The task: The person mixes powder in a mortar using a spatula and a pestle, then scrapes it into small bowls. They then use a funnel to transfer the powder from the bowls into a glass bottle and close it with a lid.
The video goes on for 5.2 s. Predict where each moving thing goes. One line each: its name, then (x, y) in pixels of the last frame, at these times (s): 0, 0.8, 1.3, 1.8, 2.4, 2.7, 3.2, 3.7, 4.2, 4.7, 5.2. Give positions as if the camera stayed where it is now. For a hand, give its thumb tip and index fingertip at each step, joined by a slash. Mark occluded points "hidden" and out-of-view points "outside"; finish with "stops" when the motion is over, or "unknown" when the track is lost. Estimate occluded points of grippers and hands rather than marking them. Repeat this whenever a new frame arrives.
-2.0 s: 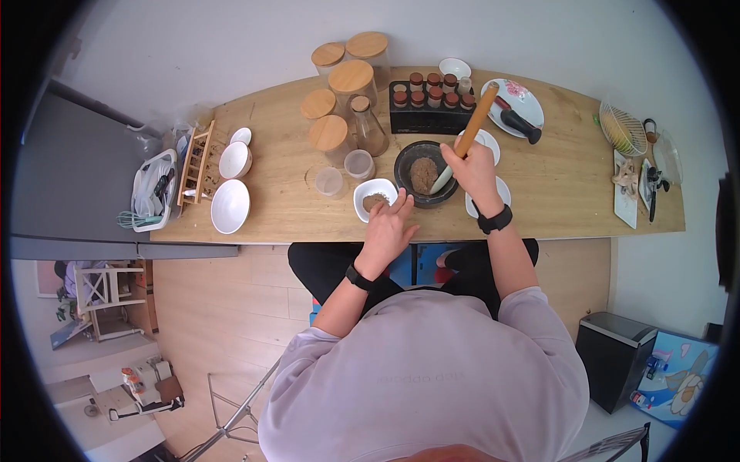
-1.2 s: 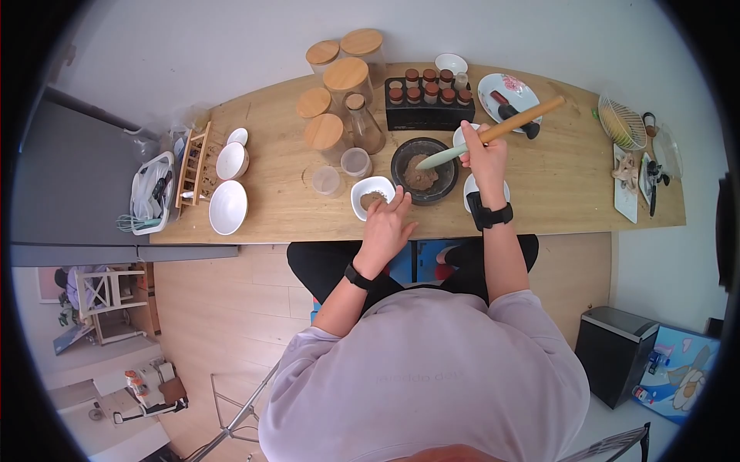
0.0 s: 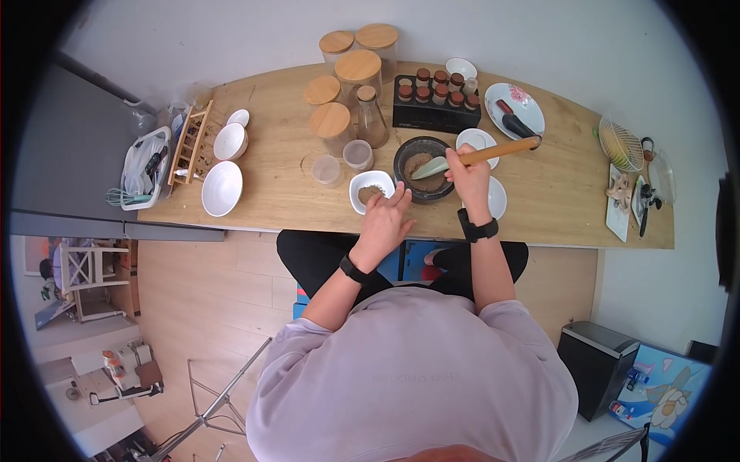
green silicone spatula with wooden handle: (475, 156) (482, 170) (476, 168) (482, 168) (477, 168) (479, 166) (474, 157) (477, 156) (478, 158) (476, 150) (471, 148)

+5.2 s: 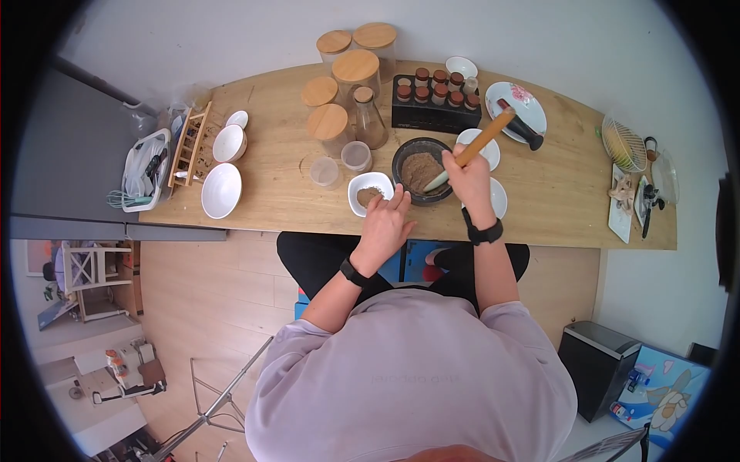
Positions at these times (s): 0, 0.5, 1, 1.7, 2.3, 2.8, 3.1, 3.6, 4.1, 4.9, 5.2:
green silicone spatula with wooden handle: (471, 150) (472, 139) (453, 132) (490, 168) (463, 185) (466, 195) (465, 196) (491, 178) (480, 168) (466, 171) (485, 177)
right hand: (444, 153)/(458, 167) (447, 141)/(457, 152) (436, 140)/(450, 152) (461, 164)/(465, 164) (441, 184)/(441, 176) (443, 192)/(438, 192) (442, 195)/(438, 195) (461, 180)/(460, 176) (450, 179)/(452, 174) (443, 171)/(443, 165) (454, 185)/(455, 179)

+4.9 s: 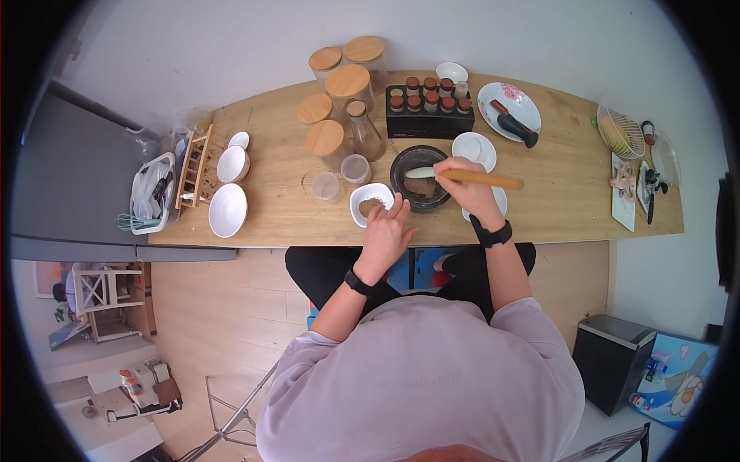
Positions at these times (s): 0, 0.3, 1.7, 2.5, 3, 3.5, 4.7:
green silicone spatula with wooden handle: (461, 174) (479, 179) (469, 177) (483, 179) (486, 183) (469, 185) (450, 201)
right hand: (438, 177)/(438, 171) (450, 190)/(451, 184) (443, 185)/(445, 182) (455, 180)/(455, 174) (460, 173)/(462, 168) (449, 177)/(451, 176) (437, 200)/(434, 198)

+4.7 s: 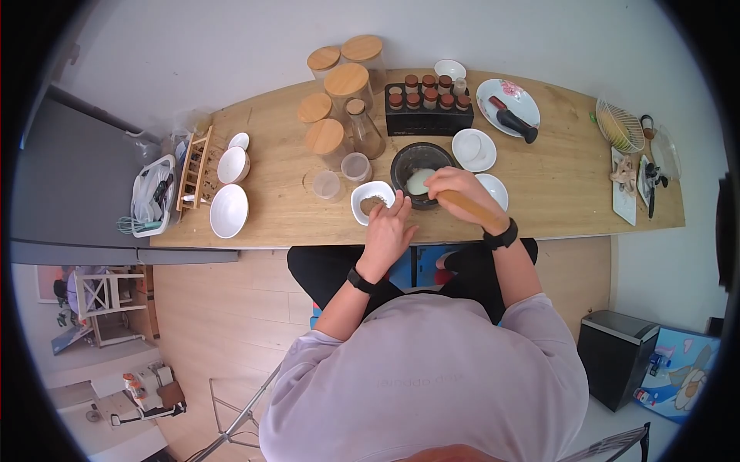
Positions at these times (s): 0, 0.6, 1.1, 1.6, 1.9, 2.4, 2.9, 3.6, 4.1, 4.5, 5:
green silicone spatula with wooden handle: (451, 196) (473, 157) (468, 164) (476, 158) (487, 159) (467, 164) (468, 178) (485, 178) (471, 174) (482, 174) (490, 193)
small clear plastic cup: (327, 185) (327, 185) (327, 185) (327, 185) (327, 185) (327, 185) (327, 185) (326, 182) (321, 180) (333, 188) (355, 181)
left hand: (413, 229)/(407, 199) (413, 229)/(407, 199) (412, 229)/(406, 199) (413, 229)/(407, 199) (413, 230)/(405, 200) (413, 230)/(406, 200) (414, 229)/(406, 199) (345, 190)/(305, 174) (341, 181)/(308, 173) (354, 188)/(324, 176) (376, 192)/(349, 170)
right hand: (438, 196)/(435, 194) (447, 166)/(449, 164) (438, 167)/(443, 168) (447, 155)/(449, 159) (458, 155)/(463, 162) (437, 163)/(442, 169) (438, 176)/(443, 177) (456, 172)/(459, 173) (443, 170)/(445, 175) (453, 170)/(456, 175) (468, 186)/(468, 183)

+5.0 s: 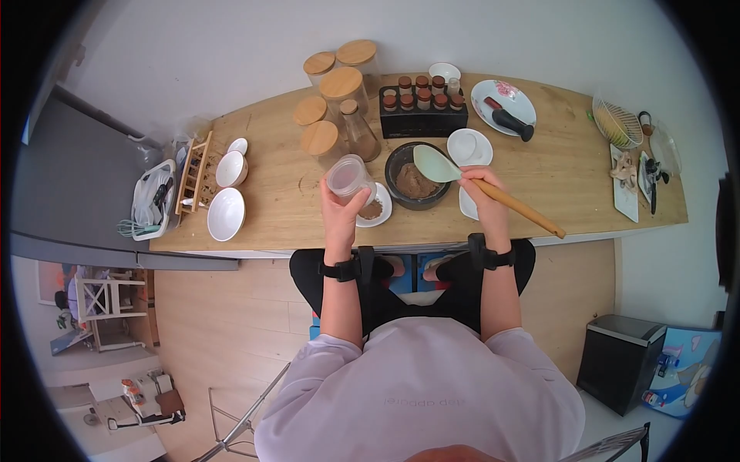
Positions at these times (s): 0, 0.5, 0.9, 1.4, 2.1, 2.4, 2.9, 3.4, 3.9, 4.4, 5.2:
green silicone spatula with wooden handle: (486, 187) (472, 198) (471, 193) (463, 196) (478, 174) (464, 186) (481, 167) (462, 182) (463, 185) (476, 182) (478, 192)
small clear plastic cup: (348, 179) (320, 191) stops
left hand: (368, 190)/(342, 168) (342, 196)/(312, 182) (337, 199)/(312, 189) (338, 199)/(304, 189) (416, 222)/(412, 196) (404, 222)/(404, 194) (402, 222)/(402, 195) (402, 223)/(402, 197) (402, 223)/(401, 196) (404, 221)/(403, 195) (419, 227)/(417, 209)
right hand: (463, 182)/(462, 178) (455, 190)/(455, 186) (451, 185)/(449, 179) (441, 193)/(437, 189) (457, 173)/(453, 168) (444, 186)/(442, 182) (461, 164)/(458, 161) (444, 183)/(441, 180) (442, 186)/(440, 183) (460, 174)/(459, 170) (460, 187)/(460, 181)

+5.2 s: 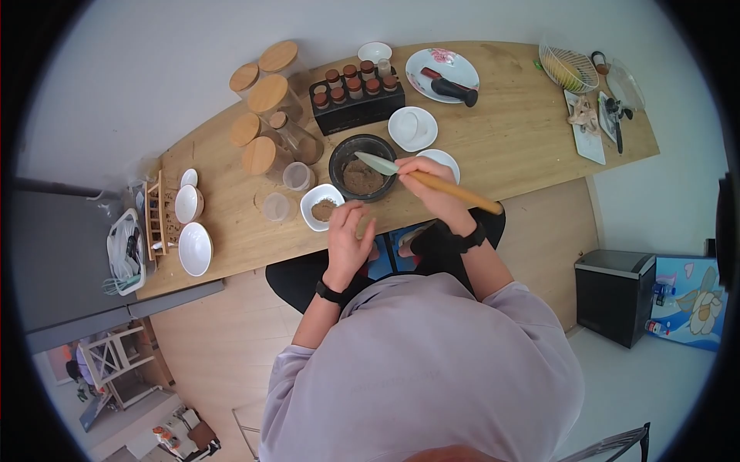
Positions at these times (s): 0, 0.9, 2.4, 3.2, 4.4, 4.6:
green silicone spatula with wooden handle: (423, 178) (474, 163) (413, 164) (427, 165) stops
round white bowl with spout: (437, 170) (436, 183) (299, 204) (296, 206) (308, 199) (304, 192)
left hand: (372, 224)/(366, 207) (421, 195)/(419, 184) (262, 220)/(286, 197) (277, 216)/(285, 201) (274, 201)/(295, 186) (265, 198)/(293, 179)
right hand: (403, 177)/(402, 171) (484, 156)/(475, 152) (388, 164)/(390, 163) (406, 155)/(407, 163) (415, 151)/(412, 154) (415, 154)/(412, 158)

